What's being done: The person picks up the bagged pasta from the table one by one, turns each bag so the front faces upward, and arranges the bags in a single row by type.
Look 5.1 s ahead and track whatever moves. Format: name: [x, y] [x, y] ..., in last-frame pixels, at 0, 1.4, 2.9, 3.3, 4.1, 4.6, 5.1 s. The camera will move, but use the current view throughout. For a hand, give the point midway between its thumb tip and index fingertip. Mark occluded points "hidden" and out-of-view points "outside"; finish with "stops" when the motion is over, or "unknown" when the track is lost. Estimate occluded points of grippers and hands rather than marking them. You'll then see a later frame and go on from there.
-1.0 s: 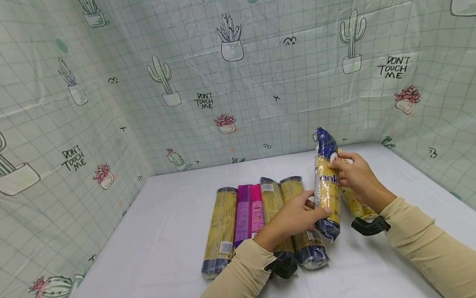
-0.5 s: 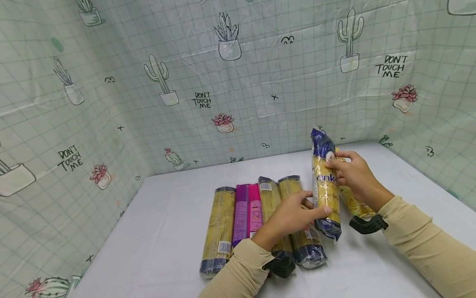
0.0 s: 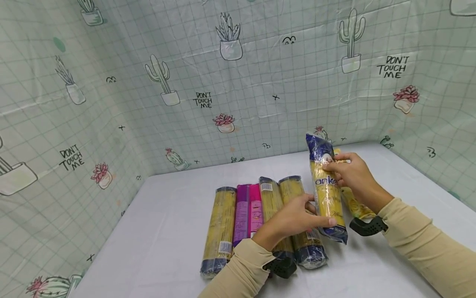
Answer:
blue and yellow Ankara spaghetti bag: [326, 188] [320, 188] [333, 179] [335, 179] [328, 176] stops
left hand: [327, 210] [327, 206] [331, 196] stops
right hand: [330, 159] [320, 162] [333, 152] [336, 153] [333, 159] [331, 161] [333, 164]

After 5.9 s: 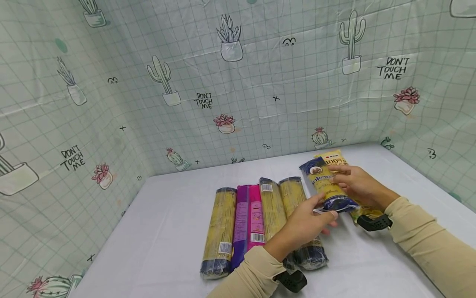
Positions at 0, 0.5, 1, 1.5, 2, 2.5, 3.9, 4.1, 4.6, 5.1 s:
left hand: [331, 200] [331, 200] [328, 199] [333, 201] [335, 207] [332, 209] [320, 207] [315, 206] [300, 201] [293, 203]
right hand: [329, 173] [328, 175] [329, 177] [328, 180] [329, 180] [328, 183] [330, 185] [328, 183] [312, 189] [301, 197]

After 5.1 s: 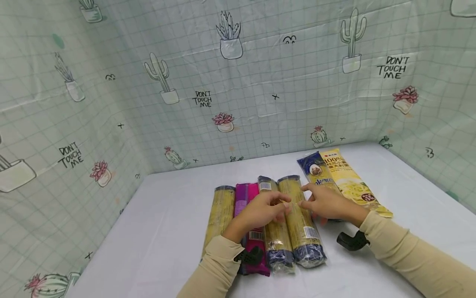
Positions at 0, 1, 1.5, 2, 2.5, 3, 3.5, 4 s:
La Sicilia spaghetti bag with navy label: [300, 220] [300, 220] [300, 220] [301, 219] [301, 219] [301, 216] [300, 212] [301, 206]
right hand: [299, 196] [297, 200] [298, 201] [300, 201] [303, 201] [302, 197] [302, 191] [305, 185]

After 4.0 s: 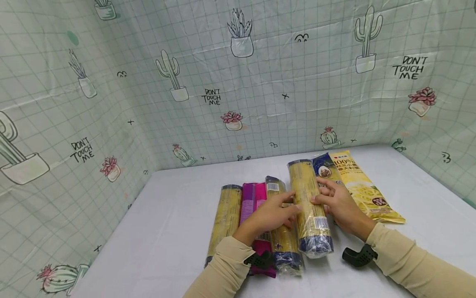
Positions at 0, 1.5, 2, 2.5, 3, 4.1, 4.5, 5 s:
La Sicilia spaghetti bag with navy label: [309, 208] [303, 202] [299, 202] [300, 201] [303, 201] [306, 206] [307, 206] [313, 203]
left hand: [300, 197] [310, 194] [307, 200] [301, 198] [303, 198] [317, 201] [316, 206] [311, 219]
right hand: [314, 187] [315, 178] [311, 182] [315, 180] [320, 179] [314, 183] [317, 181] [324, 178]

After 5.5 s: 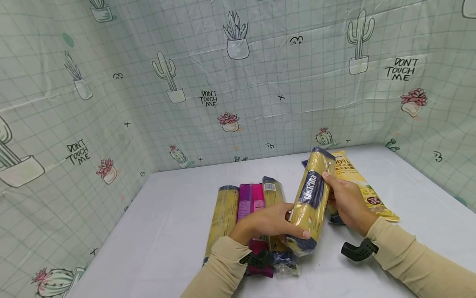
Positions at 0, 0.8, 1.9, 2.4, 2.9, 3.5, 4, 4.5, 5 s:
La Sicilia spaghetti bag with navy label: [311, 200] [308, 193] [305, 188] [305, 187] [311, 185] [309, 188] [306, 187] [310, 189] [310, 191]
left hand: [307, 226] [310, 220] [309, 208] [309, 206] [315, 203] [317, 208] [315, 204] [312, 204] [315, 207]
right hand: [323, 176] [318, 175] [313, 177] [315, 178] [320, 176] [316, 178] [312, 182] [316, 184] [317, 184]

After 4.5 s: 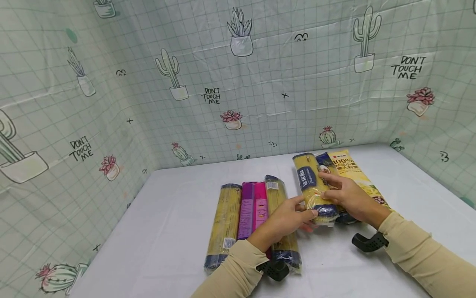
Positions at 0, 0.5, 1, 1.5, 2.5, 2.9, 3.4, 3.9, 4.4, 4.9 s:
left hand: [315, 203] [318, 206] [312, 205] [313, 201] [293, 196] [281, 196] [276, 197] [274, 207] stops
right hand: [320, 183] [321, 183] [317, 190] [320, 189] [306, 197] [298, 208] [294, 215] [289, 215] stops

